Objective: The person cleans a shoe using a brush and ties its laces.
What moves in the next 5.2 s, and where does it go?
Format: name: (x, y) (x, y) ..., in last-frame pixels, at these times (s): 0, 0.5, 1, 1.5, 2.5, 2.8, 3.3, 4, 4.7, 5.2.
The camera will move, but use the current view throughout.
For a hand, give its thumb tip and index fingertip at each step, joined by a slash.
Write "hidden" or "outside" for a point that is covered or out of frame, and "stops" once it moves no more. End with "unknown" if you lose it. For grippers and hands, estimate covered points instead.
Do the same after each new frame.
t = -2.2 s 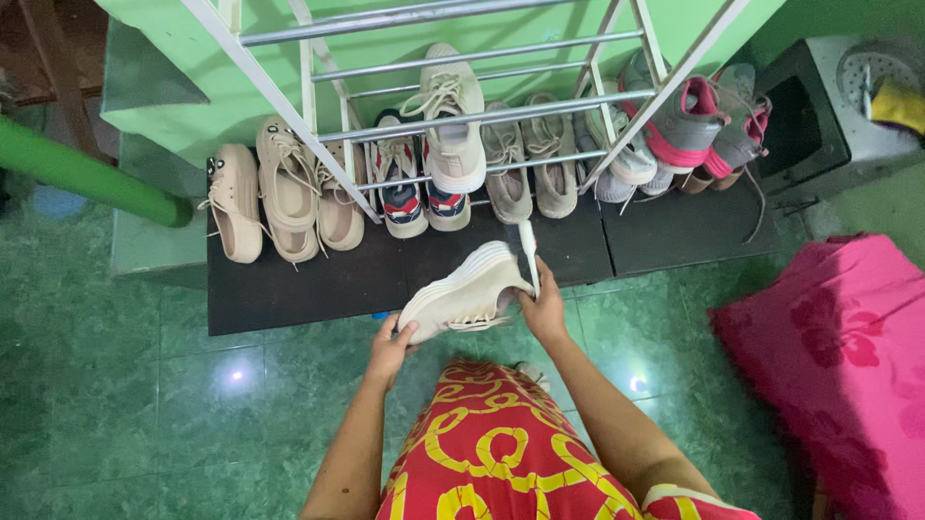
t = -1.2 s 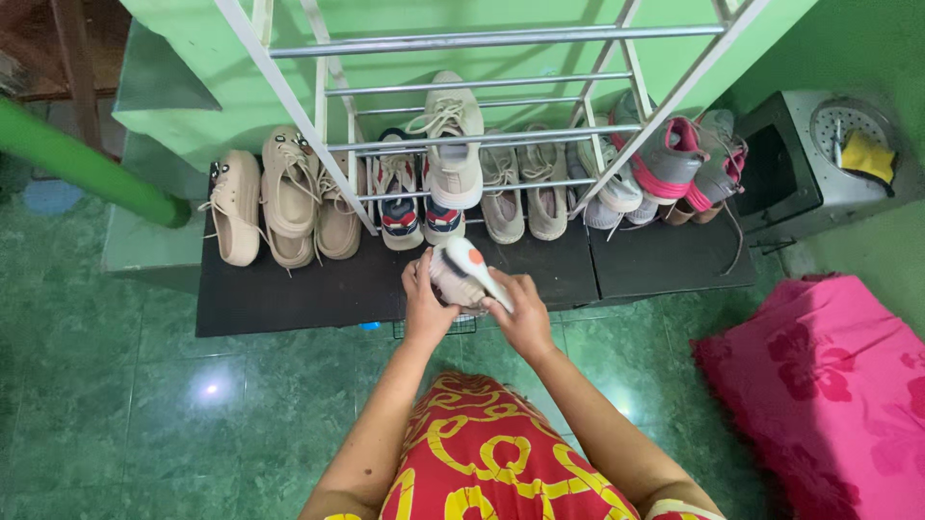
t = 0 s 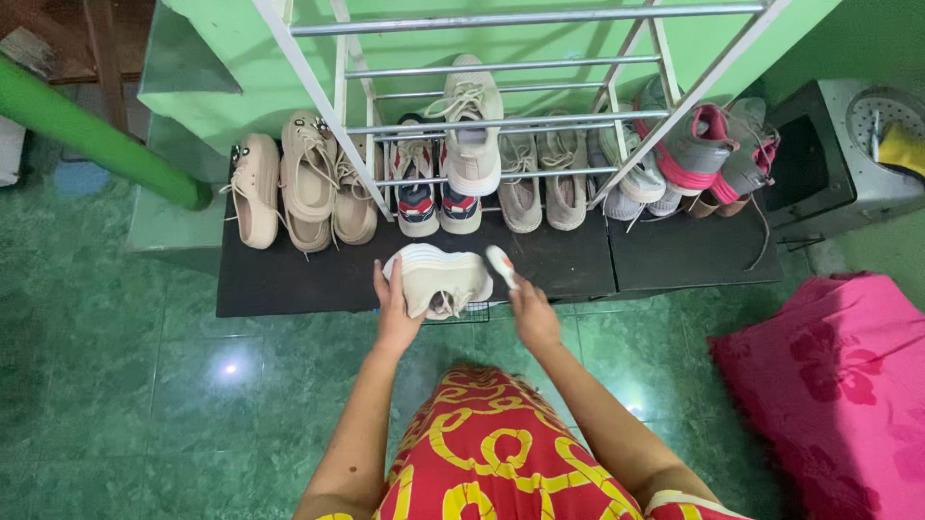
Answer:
cream lace-up sneaker: (439, 280) (433, 284) (436, 288) (433, 283) (443, 281) (433, 287) (435, 287) (448, 286) (442, 287) (453, 293)
white shoe brush with orange spot: (503, 269) (501, 269) (491, 259) (498, 271) (435, 297) (499, 264) (511, 258) (508, 286) (496, 285) (456, 276)
left hand: (428, 305)/(397, 255) (418, 318)/(416, 273) (426, 333)/(426, 284) (399, 322)/(413, 276) (402, 282)/(392, 280) (395, 282)/(390, 289) (395, 285)/(390, 281) (425, 310)/(421, 286) (413, 321)/(421, 289) (423, 327)/(442, 303)
right hand: (515, 298)/(518, 280) (506, 297)/(510, 278) (502, 289)/(506, 268) (507, 300)/(512, 281) (460, 332)/(454, 306) (513, 296)/(516, 273) (517, 293)/(519, 271) (513, 305)/(515, 288) (509, 312)/(510, 294) (478, 310)/(473, 288)

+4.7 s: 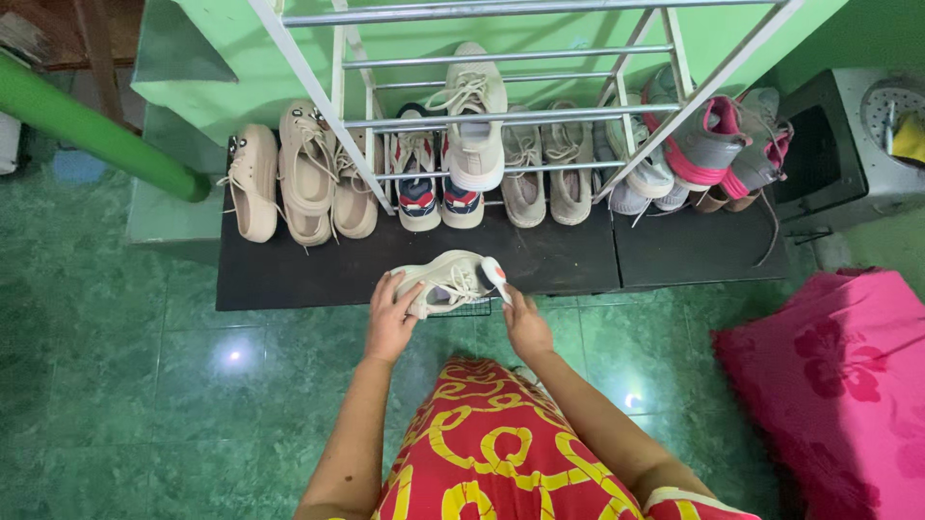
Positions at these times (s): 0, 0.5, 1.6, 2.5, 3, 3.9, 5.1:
cream lace-up sneaker: (442, 282) (454, 288) (447, 284) (438, 289) (437, 283) (453, 293) (476, 280)
white shoe brush with orange spot: (497, 279) (457, 271) (527, 279) (518, 270) (525, 263) (508, 264) (510, 264)
left hand: (414, 316)/(422, 284) (424, 322)/(442, 298) (413, 323)/(424, 292) (406, 290)/(385, 286) (396, 284)/(389, 281) (417, 295)/(402, 285) (467, 333)/(444, 301)
right hand: (510, 307)/(512, 289) (479, 305)/(474, 282) (529, 304)/(535, 289) (525, 299)/(529, 280) (529, 297)/(532, 276) (524, 292)/(525, 271) (507, 301)/(517, 281)

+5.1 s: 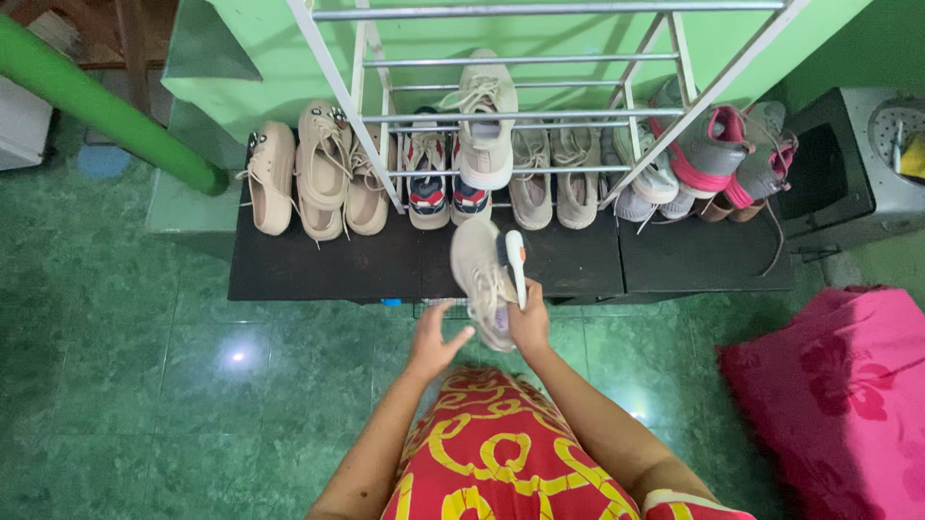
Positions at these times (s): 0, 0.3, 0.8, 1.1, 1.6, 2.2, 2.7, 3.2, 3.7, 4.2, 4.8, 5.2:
cream lace-up sneaker: (483, 280) (452, 296) (451, 284) (461, 283) (451, 292) (449, 290) (444, 287) (448, 293) (463, 282) (447, 259) (433, 275) (424, 273)
white shoe brush with orange spot: (517, 266) (480, 282) (496, 272) (439, 288) (474, 271) (520, 285) (520, 281) (507, 256) (431, 262) (432, 258) (477, 253) (508, 266)
left hand: (473, 332)/(451, 299) (422, 277)/(387, 270) (412, 287)/(406, 288) (411, 293)/(405, 289) (418, 297)/(407, 289) (401, 295)/(396, 293) (389, 298)/(389, 296) (391, 312)/(395, 312) (464, 300)/(431, 236) (447, 287)/(413, 240) (423, 308)/(391, 256) (414, 310)/(386, 259)
right hand: (513, 302)/(523, 283) (505, 311)/(504, 285) (507, 303)/(506, 275) (463, 321)/(460, 296) (495, 302)/(495, 279) (526, 308)/(528, 288) (520, 304)/(529, 288) (501, 290)/(514, 260) (465, 291)/(448, 259) (459, 287)/(456, 261) (493, 284)/(493, 264) (512, 286)/(517, 272)

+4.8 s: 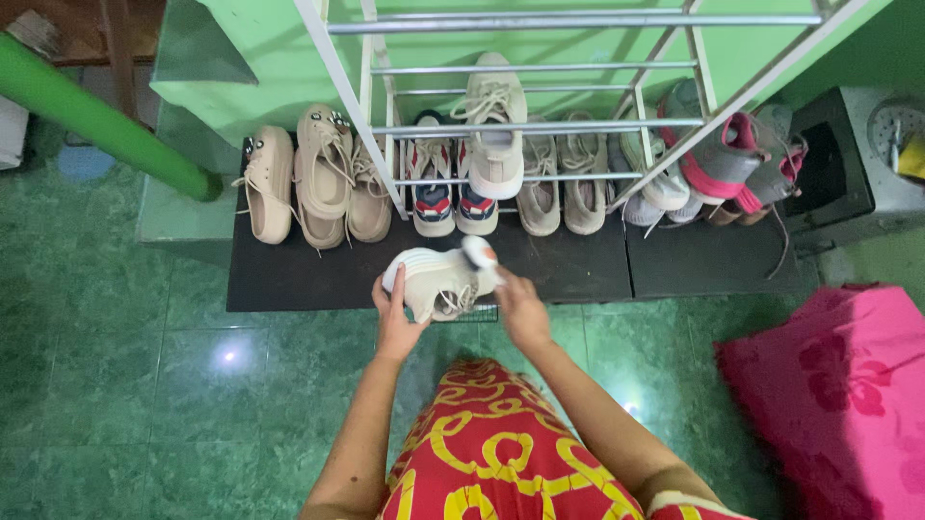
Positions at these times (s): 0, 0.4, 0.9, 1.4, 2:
cream lace-up sneaker: (441, 282) (431, 280) (422, 277) (426, 286) (426, 289)
white shoe brush with orange spot: (484, 259) (514, 269) (490, 274) (521, 285) (547, 261)
left hand: (430, 315)/(398, 264) (421, 318)/(392, 266) (418, 312)/(386, 269) (405, 318)/(378, 284) (408, 309)/(383, 308)
right hand: (501, 289)/(501, 269) (519, 290)/(523, 276) (499, 302)/(502, 284) (530, 294)/(527, 294) (555, 268)/(574, 254)

